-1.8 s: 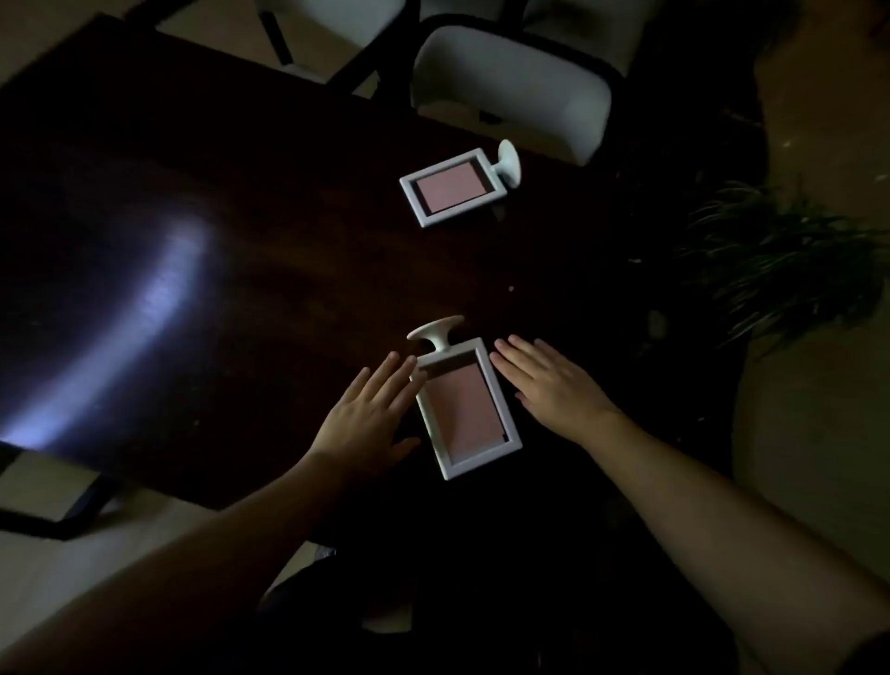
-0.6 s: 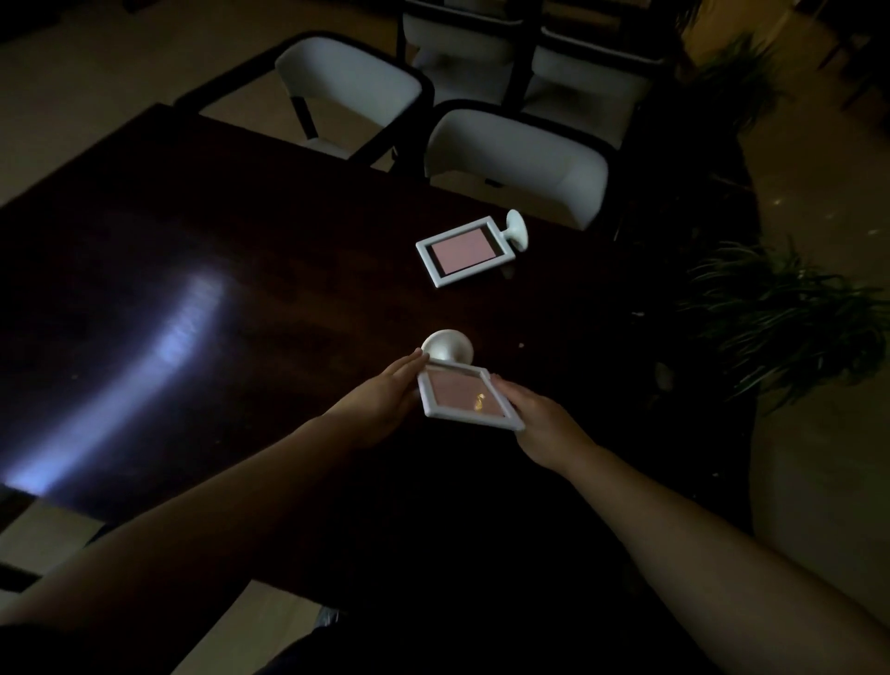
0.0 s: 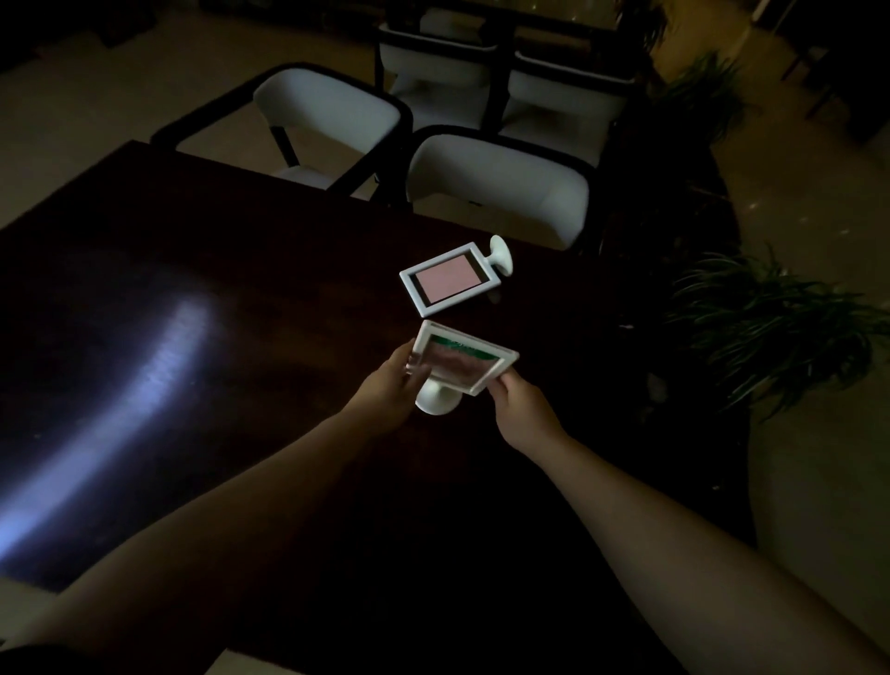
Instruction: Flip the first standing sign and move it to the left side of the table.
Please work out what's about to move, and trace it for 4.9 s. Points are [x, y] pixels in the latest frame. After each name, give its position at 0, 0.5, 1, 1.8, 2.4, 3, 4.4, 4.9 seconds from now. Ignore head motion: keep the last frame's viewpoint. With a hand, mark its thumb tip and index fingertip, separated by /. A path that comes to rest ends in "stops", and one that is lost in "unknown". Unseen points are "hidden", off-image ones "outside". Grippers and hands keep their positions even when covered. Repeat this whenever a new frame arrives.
white standing sign with pink and green card: [456, 365] [448, 356] [448, 359] [437, 359] [369, 366] [268, 381] [74, 270] [39, 236]
left hand: [427, 365]/[421, 342] [426, 395]/[398, 340] [430, 445]/[416, 390] [421, 452]/[419, 402] [347, 465]/[348, 411] [259, 487]/[262, 429] [57, 365]/[76, 317] [26, 326]/[40, 283]
right hand: [492, 378]/[485, 370] [473, 379]/[481, 356] [460, 427]/[480, 389] [449, 445]/[437, 403] [383, 466]/[365, 416] [277, 473]/[280, 434] [75, 356]/[94, 326] [38, 320]/[55, 294]

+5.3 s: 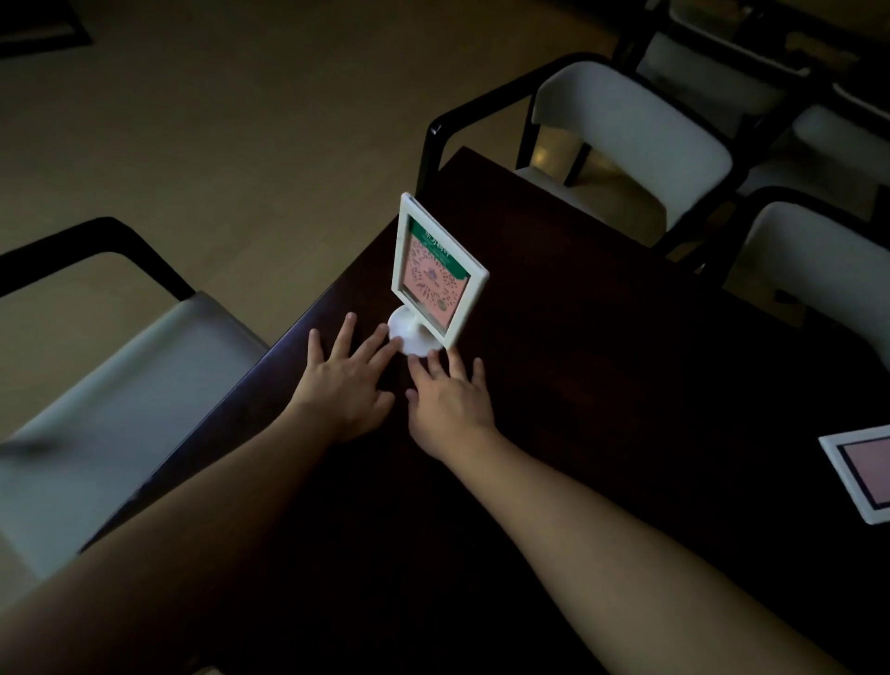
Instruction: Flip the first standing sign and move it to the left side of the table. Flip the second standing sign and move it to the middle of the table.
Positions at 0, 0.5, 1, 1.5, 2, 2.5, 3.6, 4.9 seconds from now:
white standing sign with pink and green card: [432, 280] [409, 282] stops
white standing sign with pink card: [865, 472] [865, 472] [865, 472] [865, 472] [865, 472] [882, 462] [838, 480] [704, 554]
left hand: [391, 388]/[395, 330] [379, 387]/[378, 327] [483, 453]/[476, 382] [640, 517]/[633, 432] [765, 583]/[754, 494] [775, 604]/[758, 519] [798, 545]/[788, 465] [658, 587]/[695, 519]
right hand: [408, 385]/[413, 347] [399, 397]/[402, 353] [516, 484]/[528, 422] [734, 552]/[768, 495] [881, 551]/outside [885, 486]/outside [826, 532]/[875, 467] [773, 627]/[780, 559]

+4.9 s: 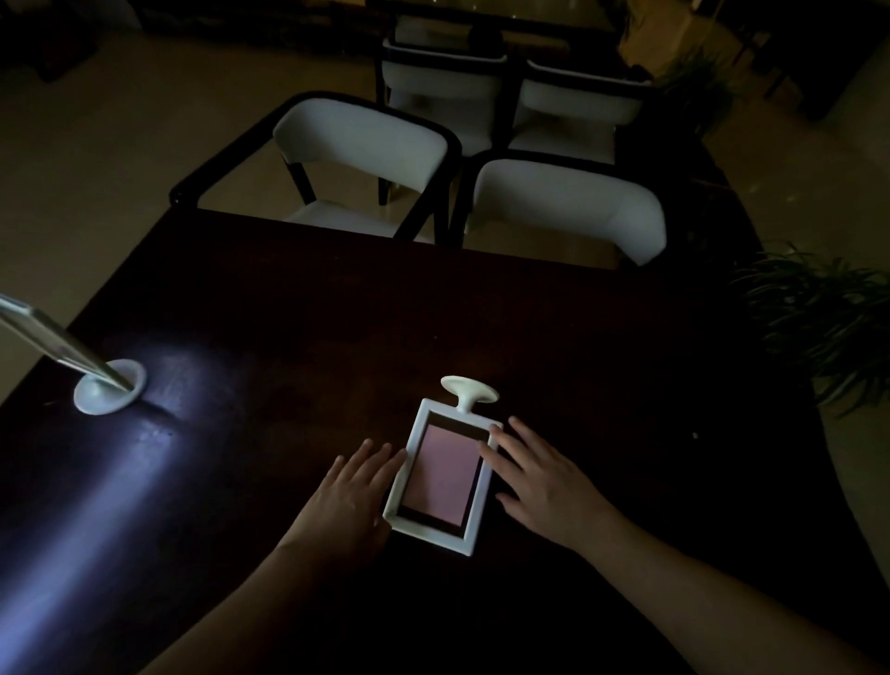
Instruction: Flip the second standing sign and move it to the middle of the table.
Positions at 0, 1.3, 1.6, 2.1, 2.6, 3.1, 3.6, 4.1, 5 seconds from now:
white standing sign with pink card: [446, 468] [436, 395] [431, 379] [437, 375] [439, 374] [438, 372] [432, 372] [384, 376] [253, 369]
left hand: [389, 514]/[401, 442] [416, 425]/[393, 363] [417, 406]/[376, 330] [420, 437]/[384, 359] [420, 491]/[399, 413] [431, 485]/[421, 423] [426, 484]/[417, 427] [379, 491]/[369, 433] [261, 482]/[248, 429]
right hand: [499, 500]/[483, 443] [484, 396]/[473, 378] [475, 371]/[466, 362] [478, 381]/[482, 359] [457, 456]/[476, 404] [451, 462]/[452, 416] [446, 462]/[441, 418] [402, 466]/[394, 422] [286, 457]/[278, 415]

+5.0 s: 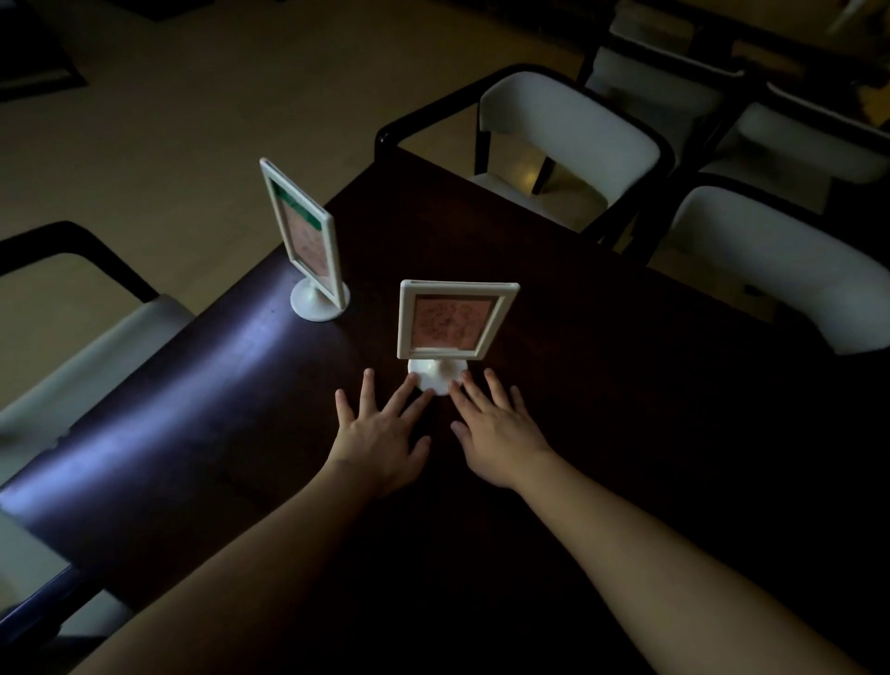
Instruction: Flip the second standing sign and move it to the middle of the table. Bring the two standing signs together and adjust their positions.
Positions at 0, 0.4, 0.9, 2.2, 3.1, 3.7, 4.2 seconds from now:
white standing sign with pink card: [449, 327] [417, 303] [405, 288] [344, 291] [355, 270] [349, 270] [346, 270]
left hand: [431, 437]/[430, 382] [399, 411]/[397, 359] [384, 395]/[385, 345] [202, 287]/[215, 181] [283, 193]/[323, 180] [290, 186]/[317, 188] [288, 189]/[316, 192]
right hand: [454, 422]/[455, 378] [423, 397]/[423, 355] [406, 381]/[410, 339] [356, 390]/[386, 285] [390, 244]/[390, 218] [384, 237]/[382, 236] [382, 244]/[377, 235]

